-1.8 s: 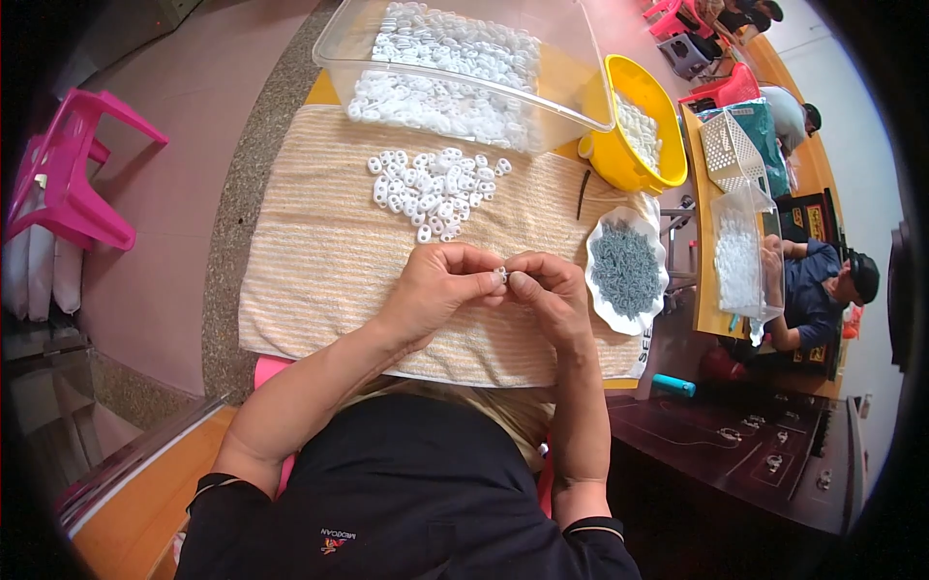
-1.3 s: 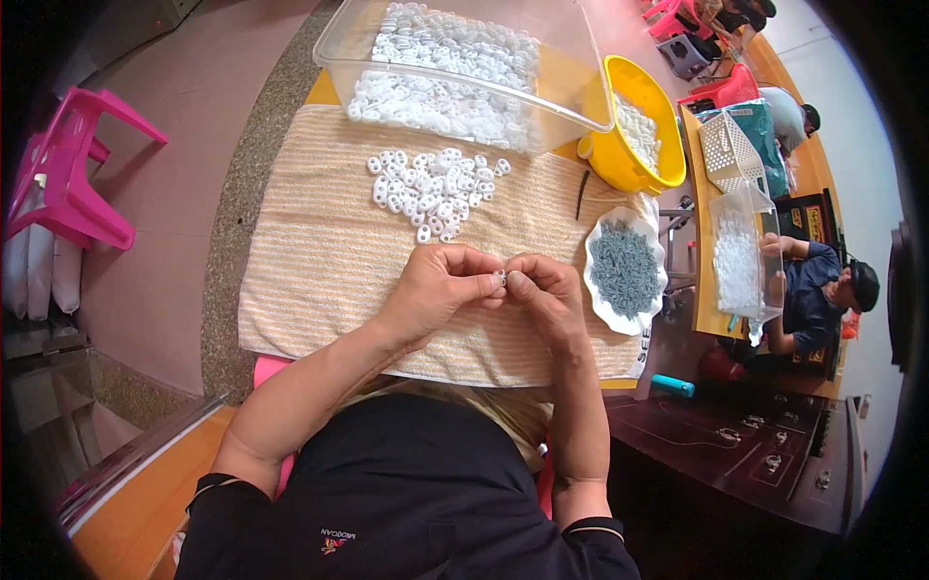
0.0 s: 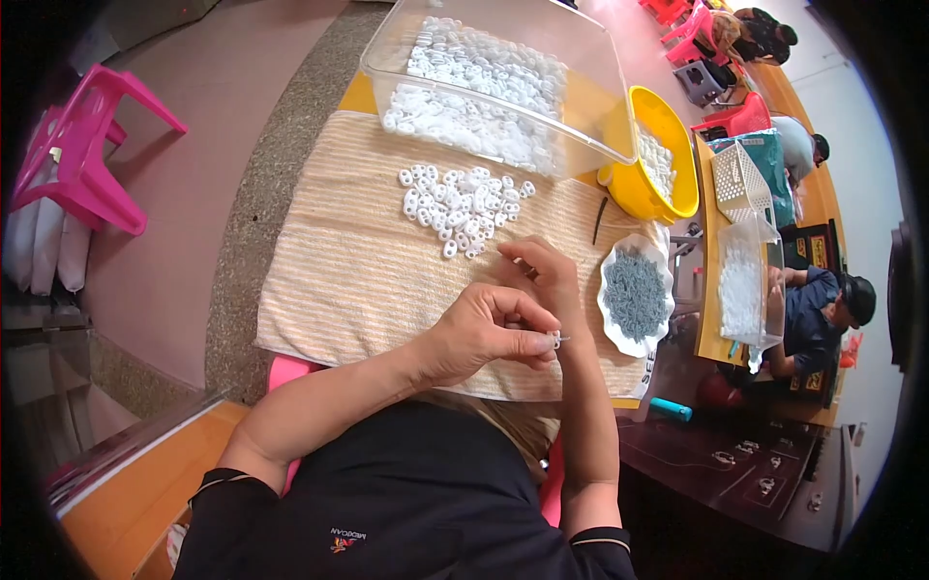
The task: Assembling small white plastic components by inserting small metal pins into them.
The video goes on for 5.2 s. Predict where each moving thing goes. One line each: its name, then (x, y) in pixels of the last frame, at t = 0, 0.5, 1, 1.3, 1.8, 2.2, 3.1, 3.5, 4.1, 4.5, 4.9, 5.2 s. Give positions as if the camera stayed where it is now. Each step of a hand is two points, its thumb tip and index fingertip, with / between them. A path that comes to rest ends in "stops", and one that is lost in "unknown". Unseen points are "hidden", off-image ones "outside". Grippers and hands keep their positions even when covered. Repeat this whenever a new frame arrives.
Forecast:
small white plastic plunger insert: (556, 339) (555, 344) (555, 336) (540, 307) (522, 281) (514, 271) (513, 271) (509, 270) (511, 270) (511, 275) stops
white oval plastic housing: hidden hidden (493, 238) (527, 257) (530, 271) (527, 272) (520, 272) (519, 272) (519, 272) (516, 282) (517, 286) (529, 280)
small grey metal spring pin: (565, 338) (559, 325) (553, 311) (550, 304) hidden hidden hidden hidden hidden hidden hidden hidden
left hand: (543, 341)/(554, 330) (544, 354)/(553, 343) (545, 347)/(552, 335) (530, 311)/(537, 300) (513, 284)/(519, 273) (507, 275)/(510, 264) (507, 277)/(510, 266) (503, 275)/(506, 264) (503, 275)/(506, 264) (507, 277)/(509, 269) stops
right hand: (506, 267)/(505, 253) (467, 265)/(464, 247) (501, 242)/(501, 236) (539, 253)/(525, 257) (535, 280)/(533, 257) (532, 285)/(529, 259) (530, 279)/(523, 265) (525, 283)/(521, 270) (529, 285)/(522, 266) (520, 294)/(512, 275) (518, 297)/(511, 276) (532, 292)/(526, 269)

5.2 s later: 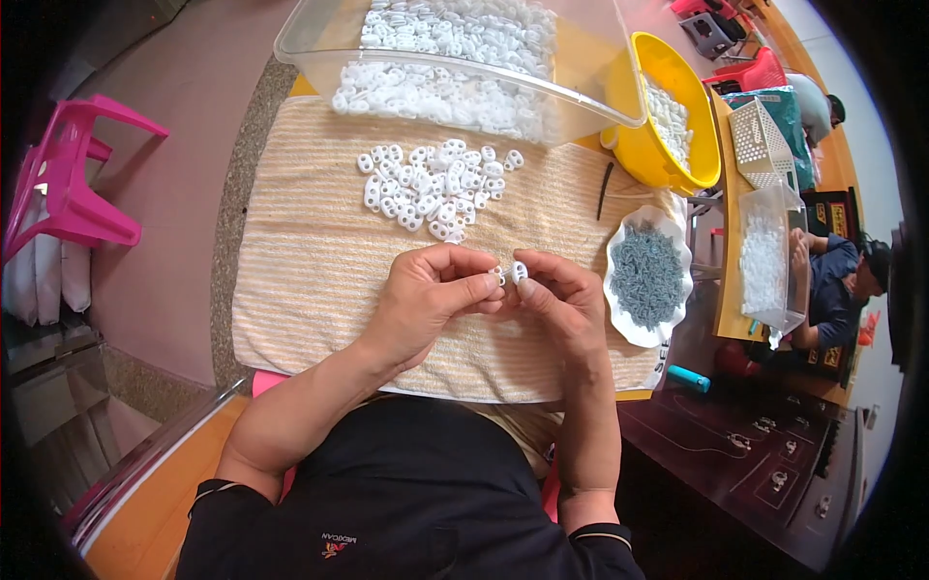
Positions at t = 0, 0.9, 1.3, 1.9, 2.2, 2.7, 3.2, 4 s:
small white plastic plunger insert: (498, 274) (499, 280) (498, 280) (499, 280) (499, 280) (501, 280) (502, 281) (510, 290)
right hand: (522, 286)/(515, 257) (526, 286)/(518, 254) (526, 286)/(516, 255) (520, 287)/(514, 257) (515, 292)/(508, 261) (513, 293)/(508, 264) (513, 295)/(508, 265) (522, 305)/(518, 270)

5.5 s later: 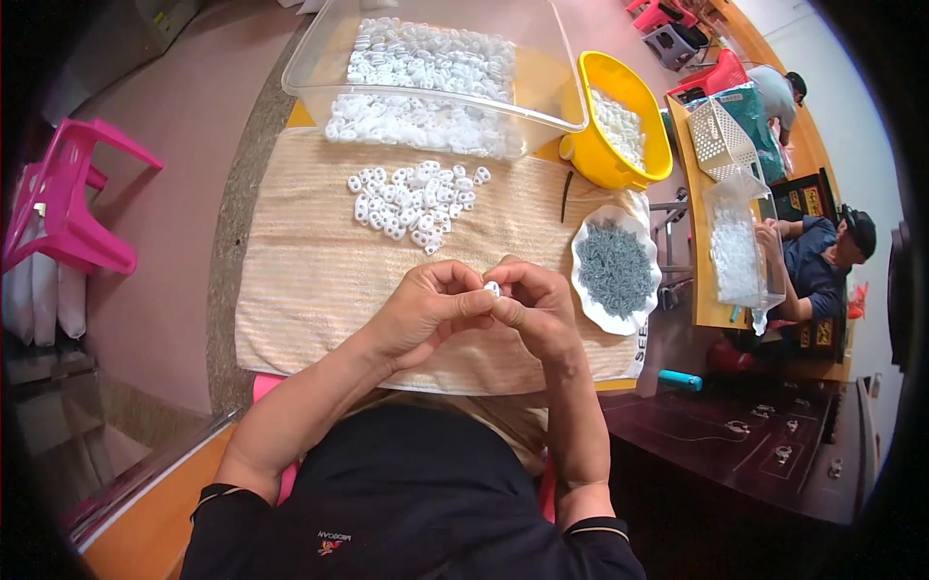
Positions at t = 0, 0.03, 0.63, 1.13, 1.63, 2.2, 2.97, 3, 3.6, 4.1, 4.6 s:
white oval plastic housing: (492, 290) (494, 290) (640, 147) hidden hidden hidden hidden hidden hidden hidden hidden
small white plastic plunger insert: hidden hidden hidden hidden (470, 206) (486, 214) (470, 260) (469, 260) (483, 275) (484, 278) (484, 284)
left hand: (486, 293)/(483, 293) (487, 292)/(483, 293) (488, 288)/(487, 292) (489, 285)/(483, 288) (487, 282)/(482, 290) (473, 270)/(469, 272) (466, 263)/(471, 264) (466, 263)/(470, 264) (476, 276)/(473, 276) (483, 282)/(481, 281) (482, 286)/(479, 288)
right hand: (491, 305)/(488, 286) (491, 304)/(488, 287) (633, 159)/(639, 148) (482, 224)/(481, 208) (475, 207)/(484, 203) (491, 217)/(495, 221) (489, 265)/(485, 264) (489, 264)/(485, 261) (518, 297)/(515, 290) (578, 314)/(583, 304) (577, 297)/(588, 285)

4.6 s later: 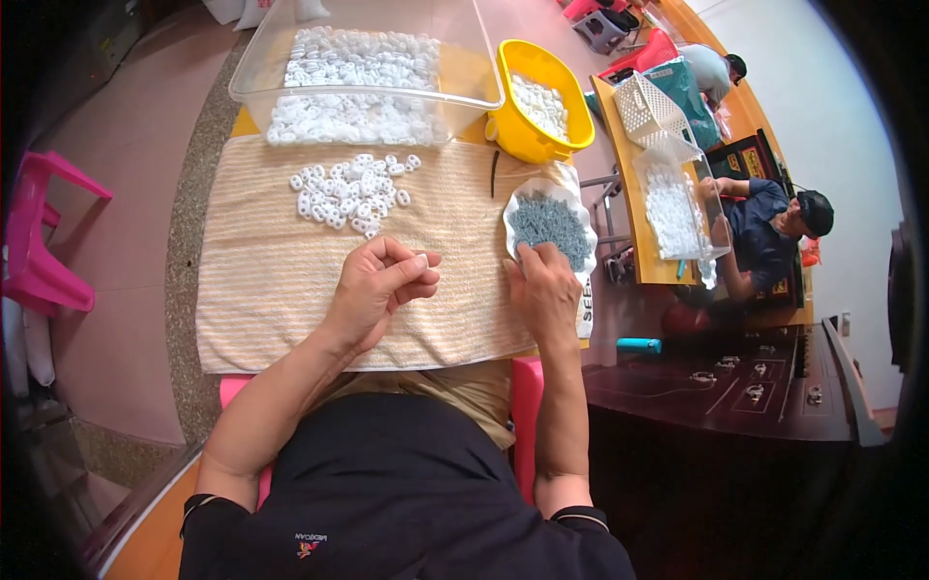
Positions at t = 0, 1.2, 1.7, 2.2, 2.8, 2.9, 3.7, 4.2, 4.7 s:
left hand: (421, 260)/(418, 262) (432, 278)/(420, 274) stops
right hand: (515, 265)/(524, 252) (521, 265)/(525, 258) (534, 260)/(537, 258) (519, 263)/(518, 250) (508, 260)/(507, 257) (507, 260)/(506, 256) (495, 260)/(498, 256) (497, 265)/(497, 262) (490, 267)/(485, 257)

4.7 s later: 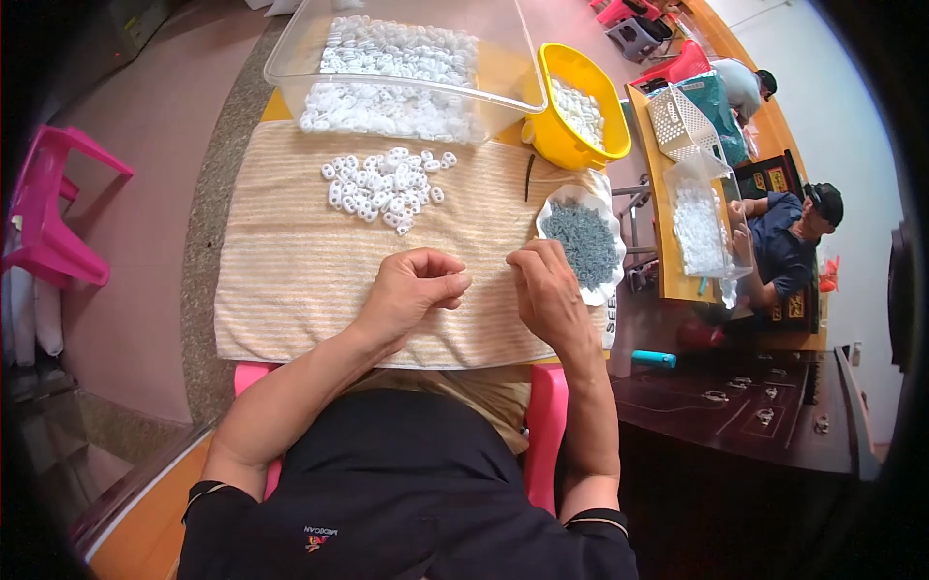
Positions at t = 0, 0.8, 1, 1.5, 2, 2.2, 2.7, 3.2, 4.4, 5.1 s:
small white plastic plunger insert: hidden (459, 267) (463, 270) (463, 272) (464, 273) (463, 277) (466, 276) (466, 274) (450, 253) (438, 241)
small grey metal spring pin: hidden (472, 271) (472, 272) (471, 274) (471, 275) (472, 275) (474, 276) (473, 275) (460, 249) (447, 237)
left hand: (465, 279)/(461, 271) (459, 270)/(461, 262) (460, 276)/(463, 264) (460, 276)/(464, 267) (461, 278)/(466, 269) (462, 282)/(466, 273) (463, 280)/(467, 271) (463, 279)/(466, 269) (446, 260)/(449, 246) (436, 246)/(438, 235)
right hand: (521, 271)/(517, 261) (487, 264)/(481, 263) (480, 270)/(476, 269) (475, 273)/(472, 274) (476, 274)/(473, 277) (475, 277)/(473, 280) (478, 278)/(471, 276) (479, 278)/(472, 273) (475, 227)/(473, 220) (447, 210)/(451, 203)

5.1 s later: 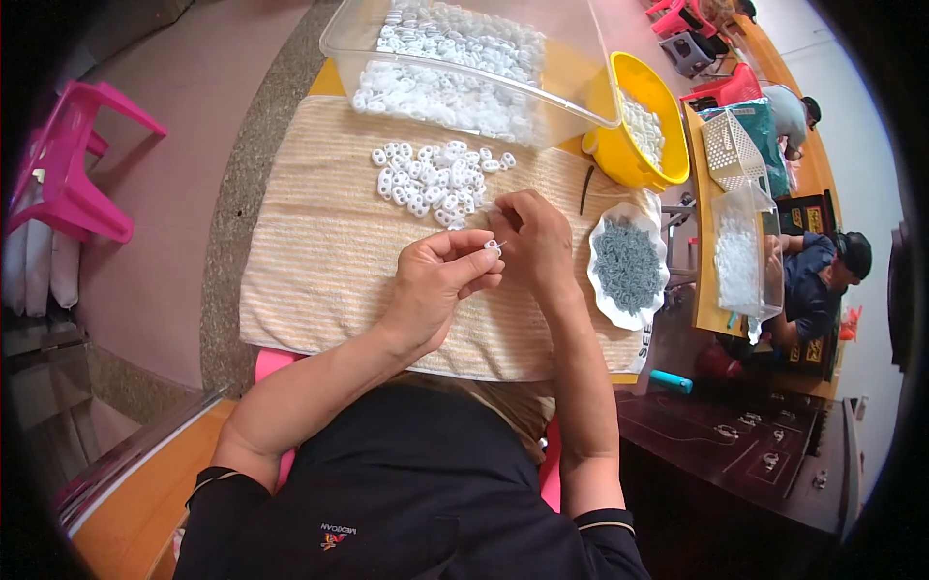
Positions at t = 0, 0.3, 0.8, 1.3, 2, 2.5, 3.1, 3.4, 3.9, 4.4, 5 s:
small white plastic plunger insert: (492, 248) (496, 247) (480, 245) (483, 245) (485, 249) (479, 257) (497, 260) (500, 263) stops
white oval plastic housing: hidden hidden hidden hidden hidden (512, 245) (515, 256) (520, 259) (521, 260) (517, 263) (513, 267)
left hand: (489, 253)/(492, 241) (491, 251)/(493, 238) (477, 250)/(478, 235) (477, 251)/(476, 235) (478, 252)/(480, 238) (471, 259)/(472, 246) (489, 261)/(494, 252) (493, 263)/(496, 257) unknown
right hand: (501, 213)/(507, 206) (519, 226)/(518, 221) (521, 241)/(517, 234) (520, 232)/(520, 230) (523, 246)/(526, 221) (507, 257)/(508, 232) (514, 271)/(512, 244) (519, 274)/(515, 247) (520, 278)/(516, 251) (517, 281)/(513, 252) (515, 285)/(510, 254)

